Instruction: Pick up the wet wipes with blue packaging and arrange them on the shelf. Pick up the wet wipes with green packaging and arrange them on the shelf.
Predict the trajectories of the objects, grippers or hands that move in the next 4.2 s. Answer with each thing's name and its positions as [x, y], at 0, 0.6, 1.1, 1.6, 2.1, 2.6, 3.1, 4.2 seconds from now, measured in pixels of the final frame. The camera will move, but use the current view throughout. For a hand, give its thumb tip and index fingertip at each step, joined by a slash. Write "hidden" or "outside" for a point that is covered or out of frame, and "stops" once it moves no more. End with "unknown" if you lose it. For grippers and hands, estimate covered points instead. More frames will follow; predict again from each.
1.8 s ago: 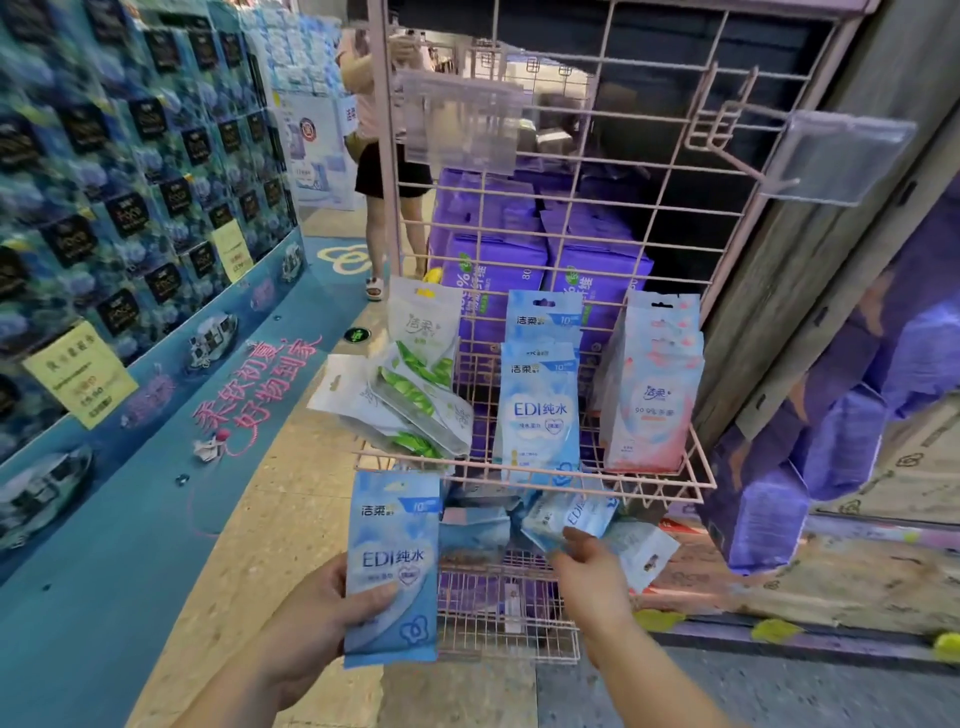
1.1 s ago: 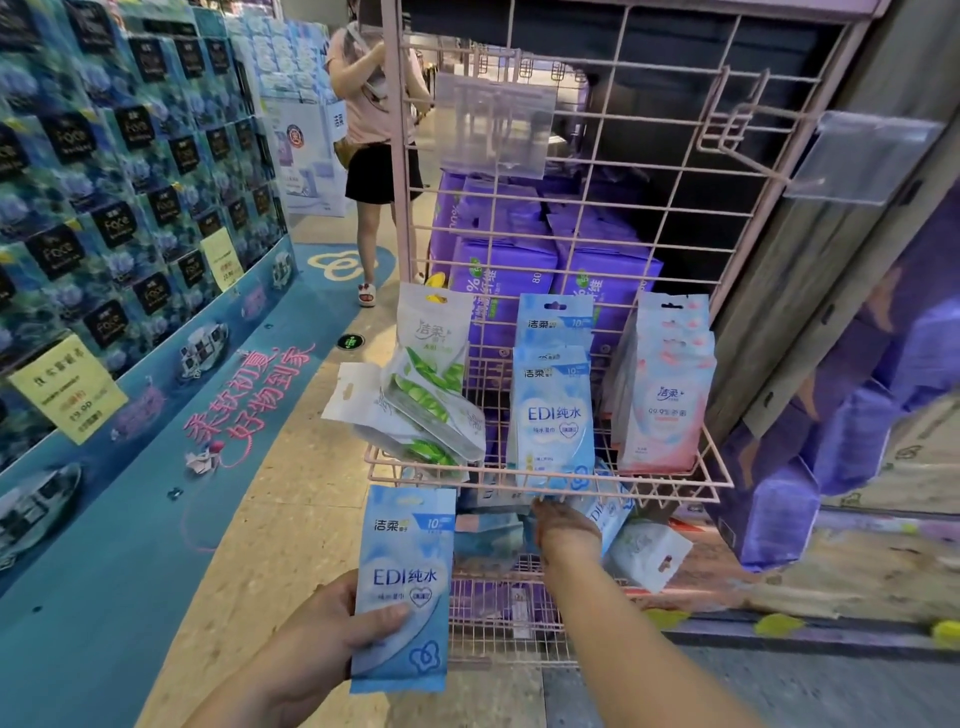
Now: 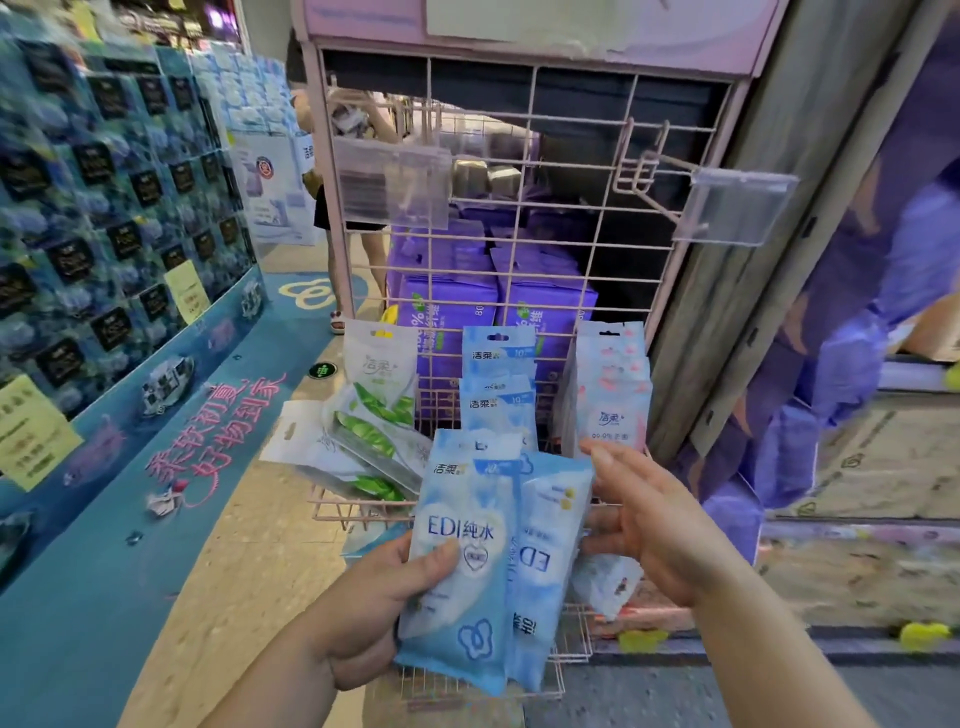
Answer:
blue EDI wet wipes pack: [462, 558] [456, 459] [502, 408] [504, 435] [505, 436] [494, 449] [487, 457] [438, 417]
blue EDI wet wipes pack: [546, 563] [515, 415] [481, 307] [491, 349] [507, 364] [493, 381] [493, 381] hidden
bunch of green and white wet wipes packs: [360, 432] [360, 432] [360, 432] [360, 432] [360, 432] [360, 432] [360, 432] [324, 393]
left hand: [471, 556]/[482, 544] [468, 460]/[489, 444] [500, 418]/[493, 395] [500, 469]/[498, 419] [505, 465]/[502, 401] [499, 466]/[494, 410] [500, 440]/[464, 392] [256, 395]/[259, 375]
right hand: [584, 453]/[566, 450] [514, 462]/[529, 454] [514, 432]/[518, 396] [502, 462]/[498, 406] [508, 448]/[509, 381] [491, 447]/[494, 405] [493, 439]/[503, 400] [366, 399]/[383, 429]

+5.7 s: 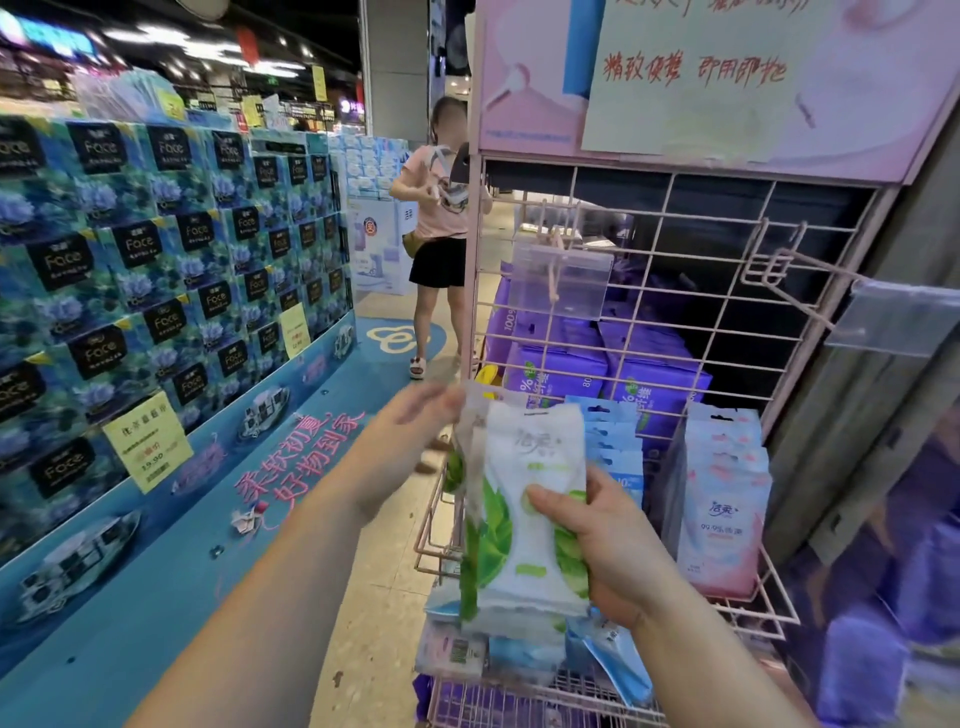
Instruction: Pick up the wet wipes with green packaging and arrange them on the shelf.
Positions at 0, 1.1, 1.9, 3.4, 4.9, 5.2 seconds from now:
bunch of green and white wet wipes packs: [525, 513] [490, 469] [490, 457] [495, 410] stops
green and white wet wipes pack: hidden hidden hidden [705, 687] [481, 484] [484, 493]
left hand: [476, 401]/[466, 389] [497, 511]/[472, 439] [484, 513]/[461, 451] [547, 665]/[529, 596] [468, 520]/[460, 450] [476, 518]/[458, 451]
right hand: [525, 499]/[527, 471] [479, 467]/[510, 433] [479, 484]/[515, 439] [703, 687]/[717, 708] [484, 504]/[507, 462] [494, 501]/[516, 447]

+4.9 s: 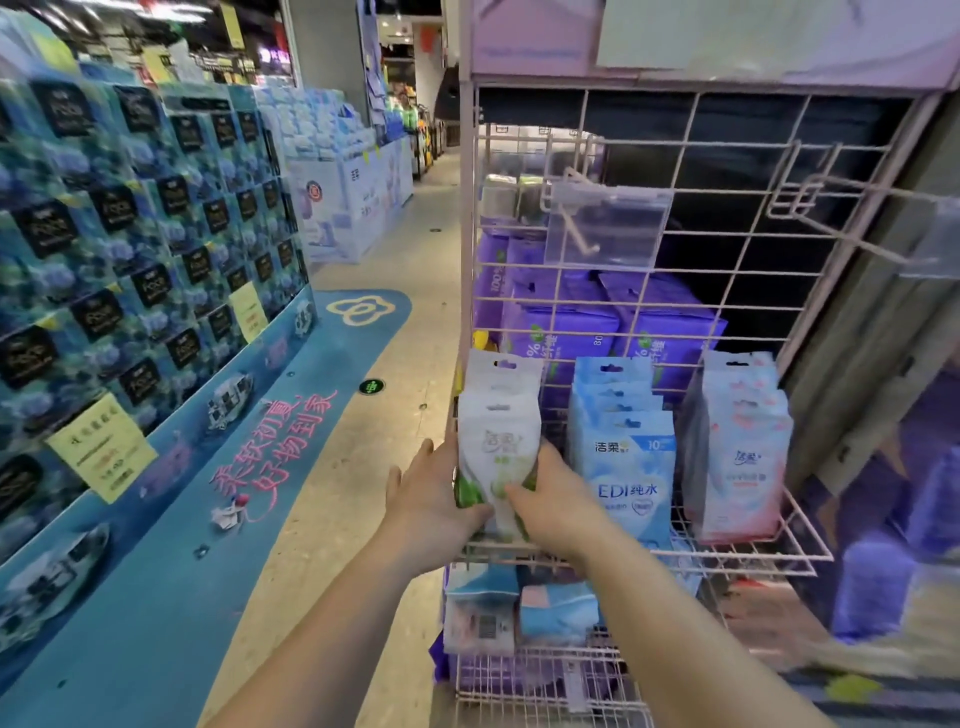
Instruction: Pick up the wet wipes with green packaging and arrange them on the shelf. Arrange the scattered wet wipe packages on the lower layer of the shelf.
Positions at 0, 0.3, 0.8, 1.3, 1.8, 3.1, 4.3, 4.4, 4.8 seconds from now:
pink and blue wet wipes pack: hidden hidden hidden hidden hidden [703, 603] [755, 648] [700, 658] [691, 693]
blue EDI wet wipes pack: [649, 594] [649, 594] [649, 594] [644, 596] [623, 590] [648, 647] [670, 603] stops
left hand: [489, 501]/[469, 428] [496, 497]/[466, 429] [509, 579]/[500, 556] [604, 620]/[588, 582] [600, 632]/[575, 589] [695, 692]/[661, 650] [744, 647]/[744, 663] [741, 675]/[734, 677] outside/[705, 685]
right hand: [504, 483]/[520, 435] [513, 478]/[528, 418] [574, 645]/[567, 636] [652, 584]/[660, 595] [639, 577]/[643, 582] [704, 625]/[677, 620] [758, 707]/[754, 649] outside/[685, 691] [725, 647]/[703, 619]

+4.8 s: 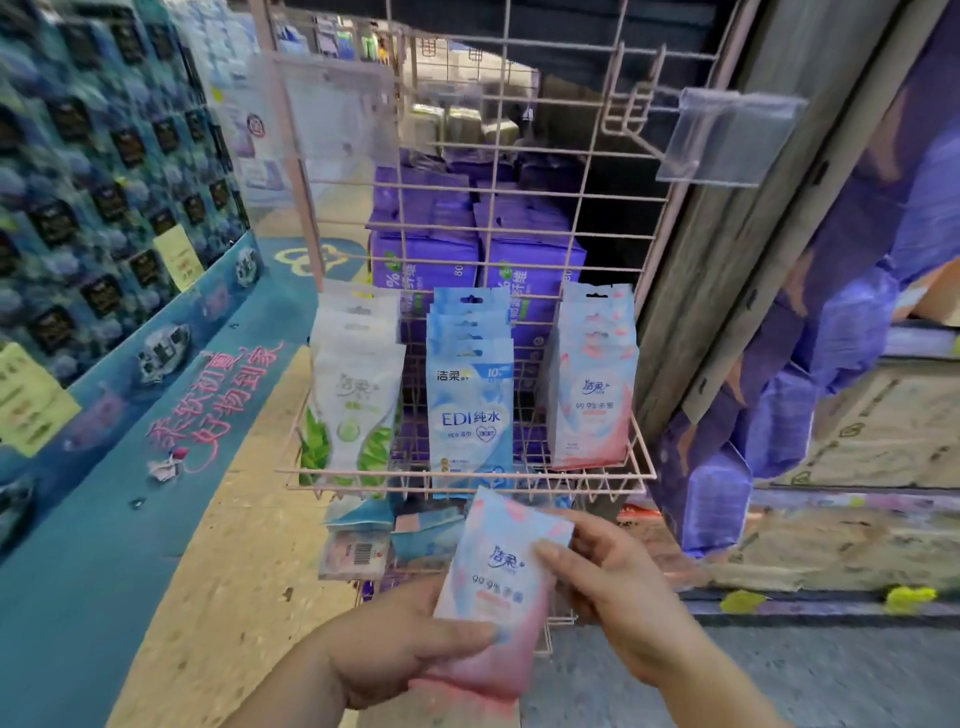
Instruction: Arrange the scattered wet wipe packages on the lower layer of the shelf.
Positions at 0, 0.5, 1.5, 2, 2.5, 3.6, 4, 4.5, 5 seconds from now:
pink and blue wet wipes pack: [495, 594] [607, 388] [606, 325] stops
pink and blue wet wipes pack: [354, 554] [354, 554] [362, 550] [343, 533] [419, 539] [612, 404] [612, 414] stops
left hand: [498, 634]/[519, 588] [584, 425]/[569, 412] [363, 598]/[346, 547] [314, 528]/[310, 549] [338, 538]/[352, 489] [587, 436]/[564, 396] [565, 492]/[562, 444] [361, 549]/[356, 511] [347, 518]/[349, 515]
right hand: [530, 553]/[523, 531] [635, 364]/[640, 331] [439, 559]/[452, 492] [404, 575]/[439, 514] [456, 544]/[460, 522] [617, 435]/[614, 397] [659, 478]/[667, 468] [437, 556]/[450, 491] [474, 556]/[483, 520]

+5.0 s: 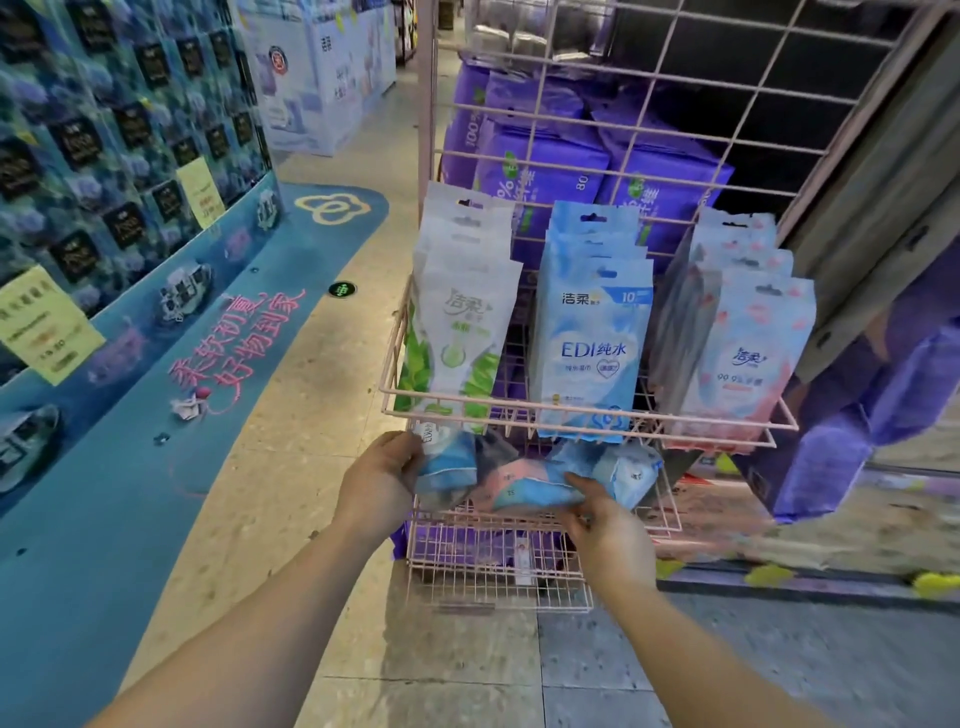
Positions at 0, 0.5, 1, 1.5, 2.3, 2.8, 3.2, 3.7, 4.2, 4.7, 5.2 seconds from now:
green and white wet wipes pack: hidden hidden [455, 466] [453, 462] [459, 454] [458, 455] [457, 442] [453, 507] [444, 488] [482, 354] [455, 263]
blue EDI wet wipes pack: [446, 459] [514, 448] stops
left hand: [420, 458]/[422, 456] [486, 434]/[492, 437] [451, 491]/[437, 469] [454, 490]/[424, 466] [451, 476]/[447, 445] [465, 486]/[445, 467] [446, 448]/[445, 449] [410, 489]/[423, 511] [413, 509]/[417, 480] [433, 382]/[421, 330] [426, 268]/[424, 245]
right hand: [558, 507]/[564, 472] [556, 522]/[570, 490] [530, 505]/[532, 448] [514, 510]/[538, 453] [507, 512]/[539, 447] [521, 524]/[557, 454] [522, 533]/[557, 462] [512, 521]/[542, 491] [496, 450]/[494, 434] [555, 308]/[567, 321] [510, 339]/[534, 327]

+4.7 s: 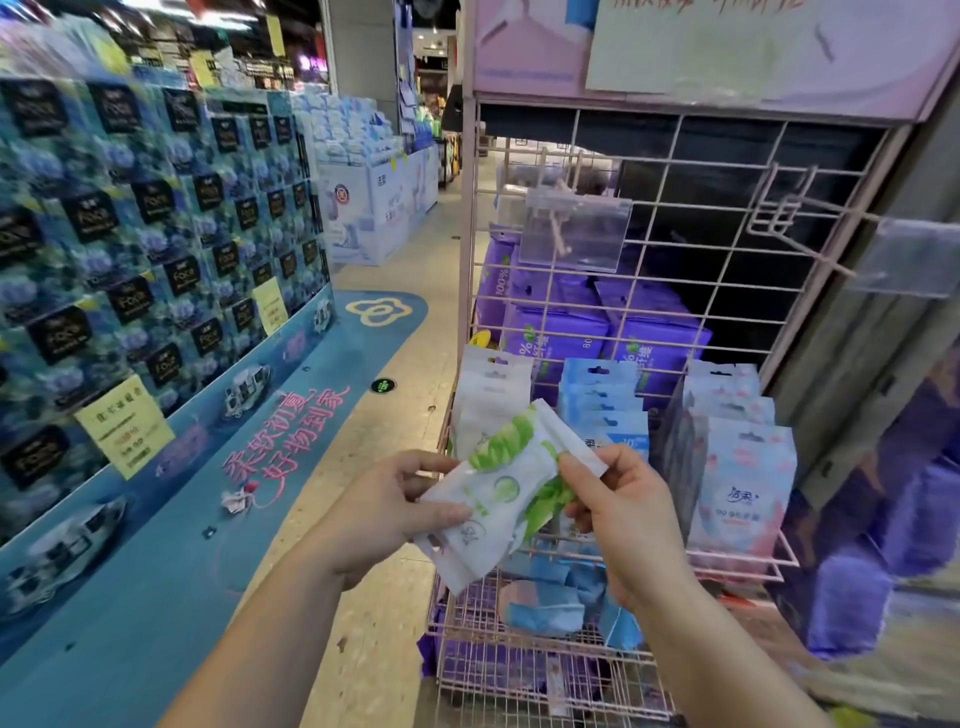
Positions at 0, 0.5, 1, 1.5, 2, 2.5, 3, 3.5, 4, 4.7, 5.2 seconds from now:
green and white wet wipes pack: [507, 492] [486, 419] [495, 464] [492, 467] [485, 465] [489, 458] [485, 471] stops
blue wet wipes pack with pink patch: [542, 606] [542, 606] [542, 606] [542, 606] [542, 606] [542, 606] [542, 606] [542, 606] [552, 609] [497, 599] [451, 581]
left hand: [467, 517]/[458, 470] [463, 429]/[462, 408] [490, 507]/[471, 424] [504, 497]/[471, 442] [503, 485]/[477, 430] [505, 501]/[492, 417] [485, 506]/[412, 425] [480, 558]/[479, 567] [553, 631]/[527, 583] [476, 626]/[479, 583] [433, 616]/[433, 569]
right hand: [565, 457]/[574, 470] [529, 482]/[549, 471] [492, 484]/[500, 448] [499, 486]/[515, 408] [483, 476]/[497, 413] [489, 471]/[502, 412] [524, 504]/[536, 442] [629, 614]/[616, 597] [666, 658]/[659, 653] [556, 596]/[538, 540] [569, 570]/[578, 553]

